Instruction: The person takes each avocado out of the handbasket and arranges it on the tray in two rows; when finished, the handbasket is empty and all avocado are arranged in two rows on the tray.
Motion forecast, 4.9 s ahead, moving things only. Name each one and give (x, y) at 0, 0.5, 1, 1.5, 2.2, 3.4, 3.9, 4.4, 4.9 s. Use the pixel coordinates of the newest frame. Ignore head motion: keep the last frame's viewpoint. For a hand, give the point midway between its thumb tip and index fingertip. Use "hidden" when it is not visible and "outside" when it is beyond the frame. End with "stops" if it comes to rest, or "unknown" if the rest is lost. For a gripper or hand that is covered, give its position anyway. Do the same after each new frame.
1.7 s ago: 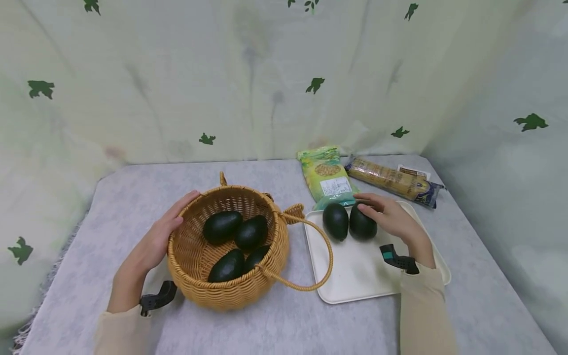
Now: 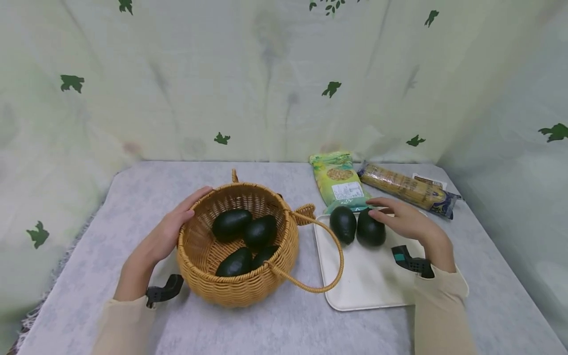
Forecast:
right hand: (358, 207) (351, 189) (307, 180) (272, 187) (245, 195) (223, 207) (217, 214) (208, 218) (211, 223)

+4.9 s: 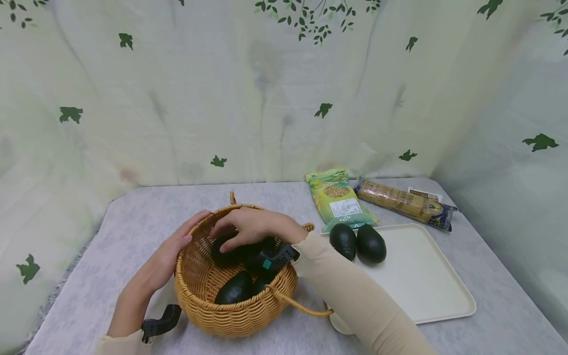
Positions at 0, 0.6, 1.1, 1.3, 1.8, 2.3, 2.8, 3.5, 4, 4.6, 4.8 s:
dark green avocado: (229, 250) (230, 251) (224, 255) (221, 257) (219, 261) (213, 270) (212, 273) (215, 268) (217, 265) stops
right hand: (208, 244) (210, 248) (213, 251) (213, 252) (210, 254) (209, 257) (211, 262) (209, 258) (210, 256) (207, 249) (204, 249)

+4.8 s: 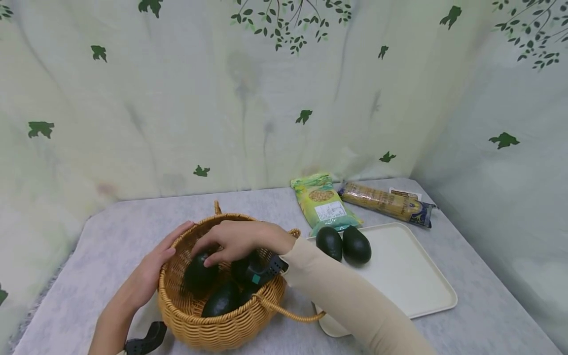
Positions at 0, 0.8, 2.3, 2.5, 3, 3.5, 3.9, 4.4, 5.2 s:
dark green avocado: (201, 272) (202, 272) (230, 259) (234, 256) (247, 248) (264, 242) (290, 235) (325, 238) (367, 236)
right hand: (189, 261) (192, 259) (227, 243) (232, 240) (249, 231) (271, 227) (295, 220) (327, 224) (368, 222)

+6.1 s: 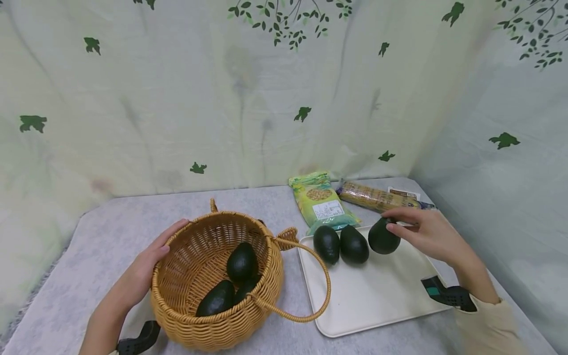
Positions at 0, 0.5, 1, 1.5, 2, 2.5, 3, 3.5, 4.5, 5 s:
right hand: (377, 221) (374, 229) (369, 227) (368, 231) (368, 238) (368, 237) (369, 234) (362, 215) (308, 199) (268, 203)

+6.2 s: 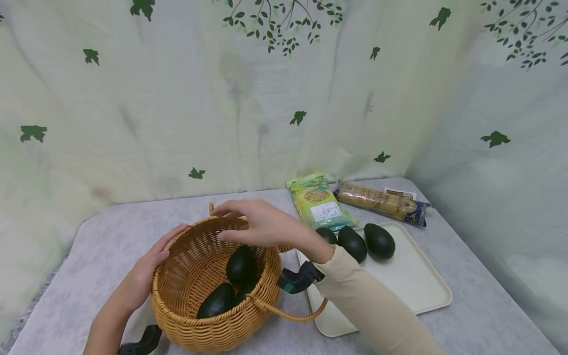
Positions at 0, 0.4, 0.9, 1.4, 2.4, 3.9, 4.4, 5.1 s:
dark green avocado: (241, 266) (241, 266) (241, 266) (241, 266) (234, 274) (221, 278) (222, 278) (212, 273)
right hand: (208, 228) (196, 238) (189, 243) (188, 251) (191, 261) (204, 278) (205, 278) (195, 270)

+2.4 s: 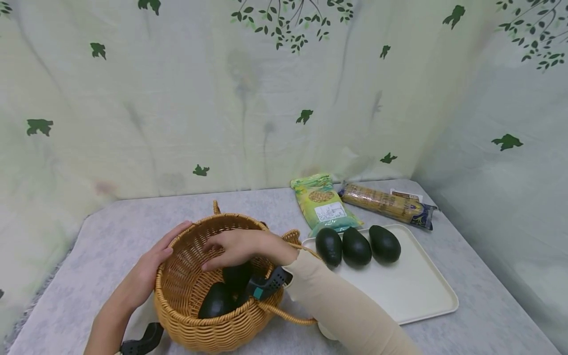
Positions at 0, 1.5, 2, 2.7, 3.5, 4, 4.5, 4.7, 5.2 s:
dark green avocado: (237, 273) (224, 277) (225, 277) (215, 272) (210, 261) (212, 256) (223, 254) (233, 255) (254, 257)
right hand: (194, 259) (207, 276) (208, 277) (198, 268) (196, 258) (202, 255) (219, 250) (229, 252) (251, 253)

